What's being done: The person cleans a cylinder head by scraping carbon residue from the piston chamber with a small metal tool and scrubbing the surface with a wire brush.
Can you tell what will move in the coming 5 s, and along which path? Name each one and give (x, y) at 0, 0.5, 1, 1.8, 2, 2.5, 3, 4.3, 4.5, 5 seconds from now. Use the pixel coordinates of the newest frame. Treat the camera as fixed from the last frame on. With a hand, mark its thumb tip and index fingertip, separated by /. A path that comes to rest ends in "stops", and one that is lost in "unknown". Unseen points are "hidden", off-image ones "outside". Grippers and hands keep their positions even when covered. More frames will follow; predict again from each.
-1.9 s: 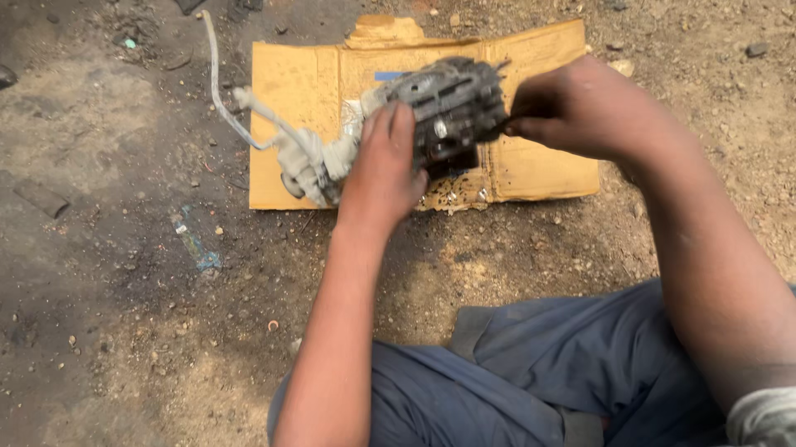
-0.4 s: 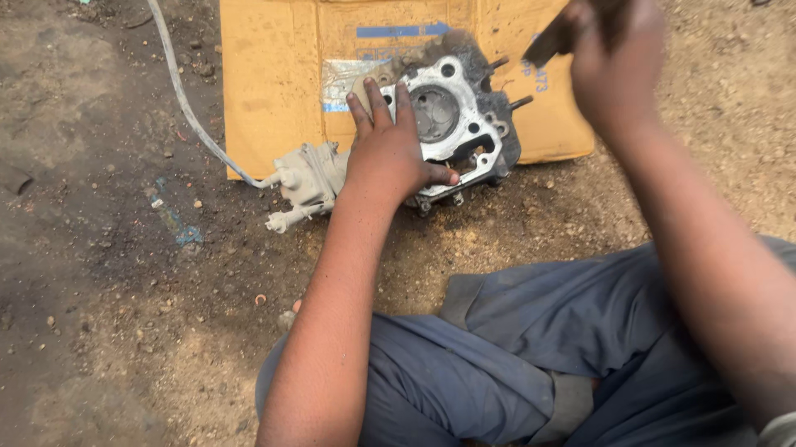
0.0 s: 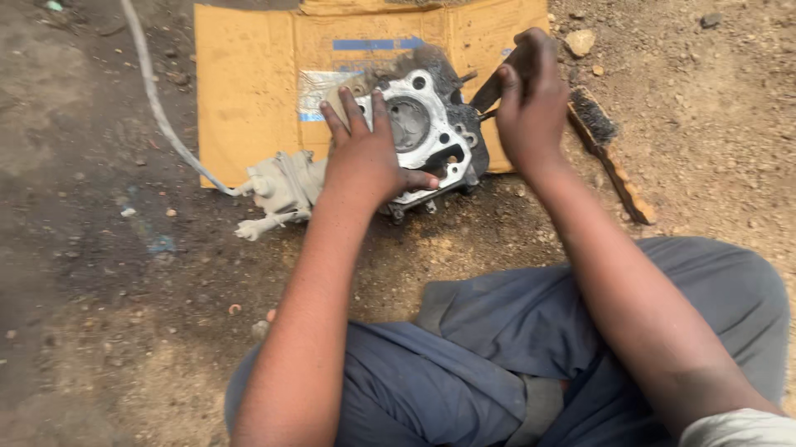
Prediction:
flat metal scraper blade: (500, 81) (501, 86) (481, 86) (503, 62) (496, 70) (498, 84) (485, 92) (515, 82) (507, 93) (497, 100)
left hand: (437, 189)/(371, 89) (445, 176)/(376, 83) (427, 174)/(365, 78) (436, 165)/(377, 69) (431, 168)/(376, 72) (419, 175)/(373, 81) (441, 174)/(376, 78) (429, 168)/(385, 76) (422, 174)/(384, 84) (427, 185)/(378, 91)
right hand: (505, 62)/(512, 40) (516, 69)/(539, 37) (492, 63)/(512, 31) (515, 37)/(527, 14) (497, 40)/(496, 21) (504, 29)/outside outside/(521, 36) outside/(543, 45) outside/(535, 48) outside/(547, 51)

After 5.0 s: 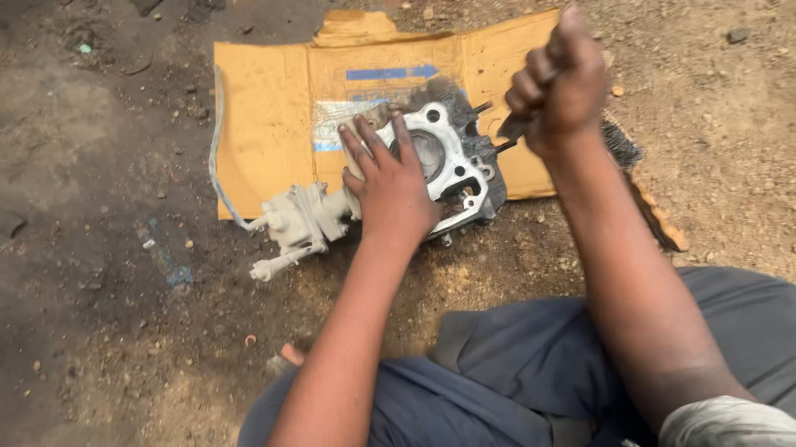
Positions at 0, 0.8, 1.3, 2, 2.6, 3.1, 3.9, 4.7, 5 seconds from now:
metal cylinder head with attached carburetor: (405, 174) (409, 166) (410, 152) stops
flat metal scraper blade: (516, 123) (510, 116) (516, 97) (511, 122) (502, 132) (523, 110) (508, 134) (523, 93) (519, 93)
left hand: (443, 208)/(392, 113) (447, 200)/(394, 107) (444, 186)/(394, 89) (445, 193)/(399, 97) (453, 193)/(399, 93) (446, 194)/(397, 97) (451, 187)/(410, 97) (455, 190)/(405, 100) (449, 185)/(403, 95)
right hand: (570, 10)/(570, 72) (543, 9)/(552, 62) outside/(564, 54) (533, 27)/(548, 75) (515, 41)/(538, 83) (567, 9)/(568, 65) (535, 31)/(547, 80) outside/(583, 65) outside/(572, 60)

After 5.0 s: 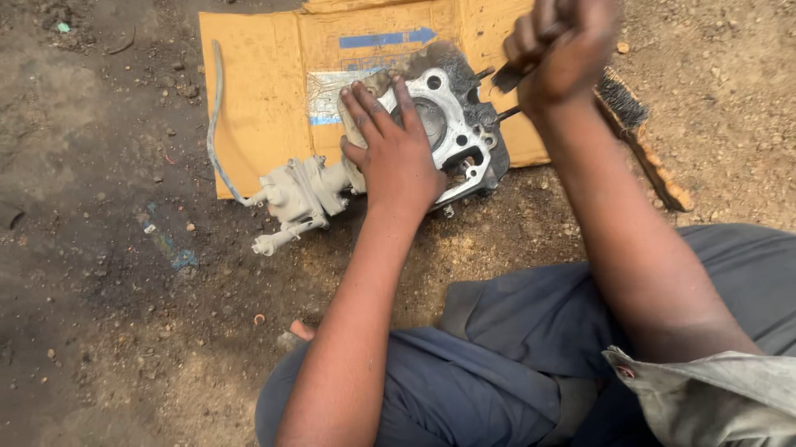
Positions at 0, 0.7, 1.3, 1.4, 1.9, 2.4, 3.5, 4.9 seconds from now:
flat metal scraper blade: (511, 75) (486, 107) (482, 113) (482, 114) (480, 113) (513, 76) (516, 80) (490, 109)
left hand: (443, 173)/(392, 80) (452, 185)/(390, 85) (408, 139)/(352, 80) (410, 134)/(357, 85) (403, 139)/(359, 73) (392, 140)/(336, 80) (404, 152)/(355, 73) (397, 155)/(350, 77)
right hand: outside/(565, 37) (526, 6)/(517, 60) (538, 2)/(524, 60) (534, 8)/(521, 66) (523, 16)/(516, 73) outside/(564, 47) outside/(564, 51) (543, 12)/(525, 58)

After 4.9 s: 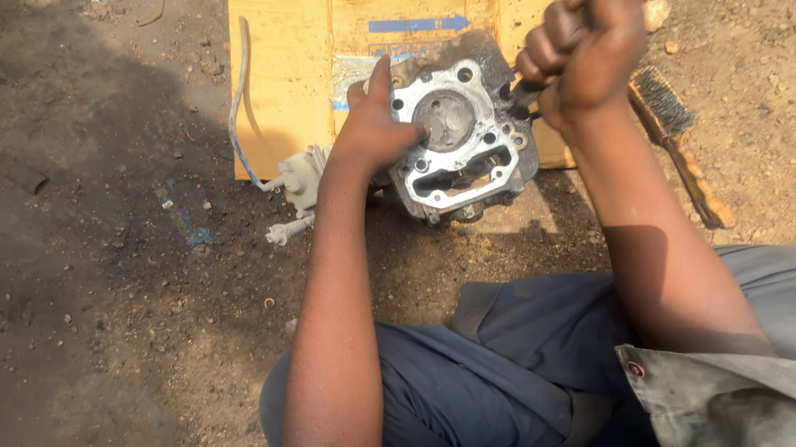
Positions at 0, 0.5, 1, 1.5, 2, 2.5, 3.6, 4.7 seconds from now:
flat metal scraper blade: (527, 93) (524, 99) (564, 58) (507, 107) (518, 70) (515, 53) (517, 38) (539, 3)
left hand: (422, 138)/(378, 52) (425, 155)/(387, 55) (432, 154)/(392, 60) (424, 126)/(394, 55) (433, 147)/(386, 58) (451, 129)/(384, 52) (451, 123)/(396, 42) (441, 127)/(386, 46)
right hand: outside/(573, 36) outside/(561, 35) outside/(641, 37) outside/(568, 35) outside outside outside outside

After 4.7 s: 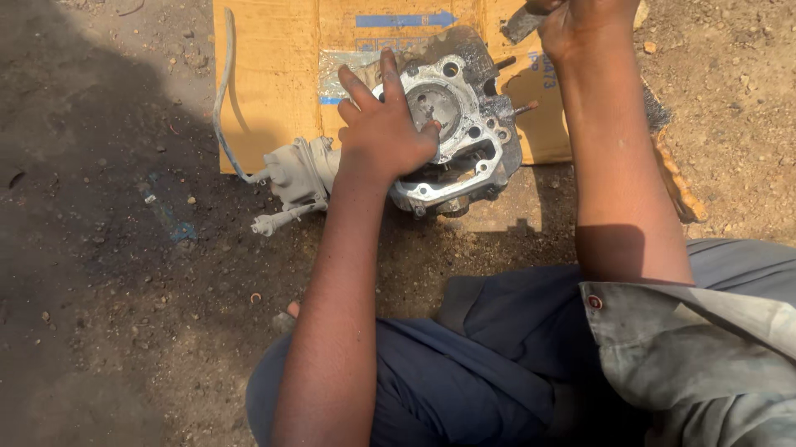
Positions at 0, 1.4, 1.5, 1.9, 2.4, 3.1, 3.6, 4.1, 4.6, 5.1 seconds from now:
metal cylinder head with attached carburetor: (417, 132) (417, 136) (416, 137) (419, 140) (422, 138) (416, 145) (424, 142) stops
flat metal scraper blade: (522, 24) (522, 35) (491, 67) (502, 61) (498, 62) (502, 54) (506, 79) (526, 43) (493, 62) (497, 66)
left hand: (431, 135)/(380, 57) (437, 141)/(383, 60) (435, 139)/(381, 56) (436, 139)/(385, 58) (441, 138)/(389, 57) (433, 143)/(384, 61) (446, 142)/(393, 58) stops
right hand: outside outside/(565, 3) outside/(542, 9) outside outside/(557, 5) outside outside/(563, 13) outside outside outside/(558, 13)

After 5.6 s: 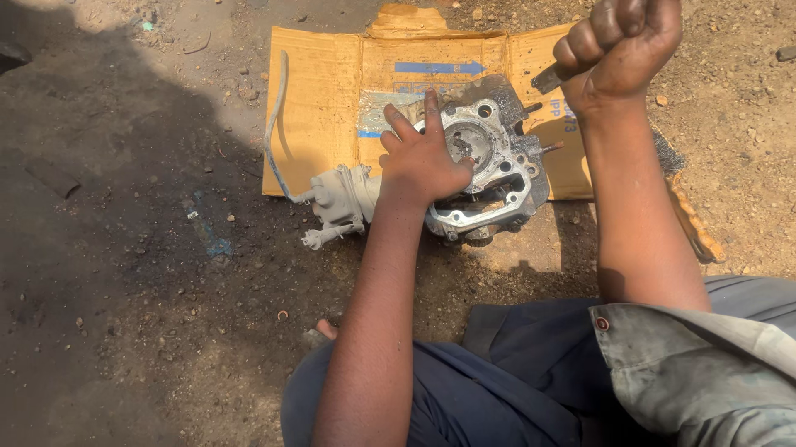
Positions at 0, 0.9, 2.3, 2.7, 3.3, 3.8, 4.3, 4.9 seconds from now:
flat metal scraper blade: (551, 78) (538, 82) (545, 136) (559, 135) (560, 158) (564, 159) (551, 172) (552, 177)
right hand: outside/(643, 34) outside/(603, 55) (617, 35)/(599, 89) (657, 35)/(628, 97) (632, 64)/(613, 112) (633, 62)/(625, 104) (613, 75)/(610, 119) (602, 76)/(603, 122)

